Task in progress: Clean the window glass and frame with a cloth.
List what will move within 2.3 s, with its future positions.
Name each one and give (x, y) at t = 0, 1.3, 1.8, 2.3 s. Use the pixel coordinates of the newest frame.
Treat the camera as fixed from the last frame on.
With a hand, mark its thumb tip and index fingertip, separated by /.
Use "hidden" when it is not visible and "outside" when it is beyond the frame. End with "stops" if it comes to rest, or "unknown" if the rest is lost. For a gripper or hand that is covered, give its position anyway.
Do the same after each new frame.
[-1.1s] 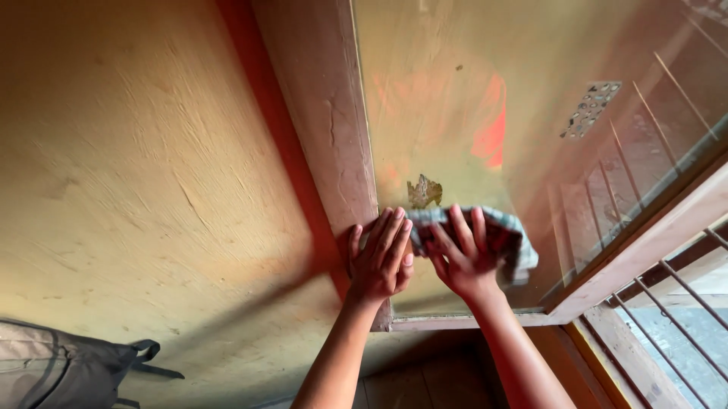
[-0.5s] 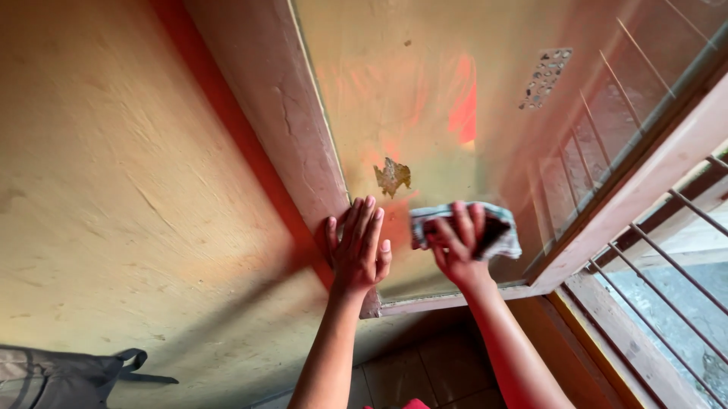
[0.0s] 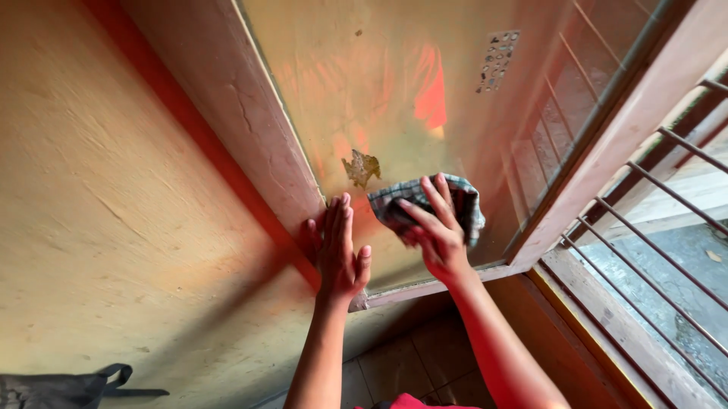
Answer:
checkered cloth: (430, 208) (448, 342) (513, 350) (525, 337)
left hand: (367, 245)/(349, 206) (445, 303)/(463, 300) (488, 354)/(503, 357) (512, 321)/(528, 337)
right hand: (413, 221)/(403, 203) (451, 333)/(453, 309) (529, 344)/(531, 326) (536, 349)/(538, 325)

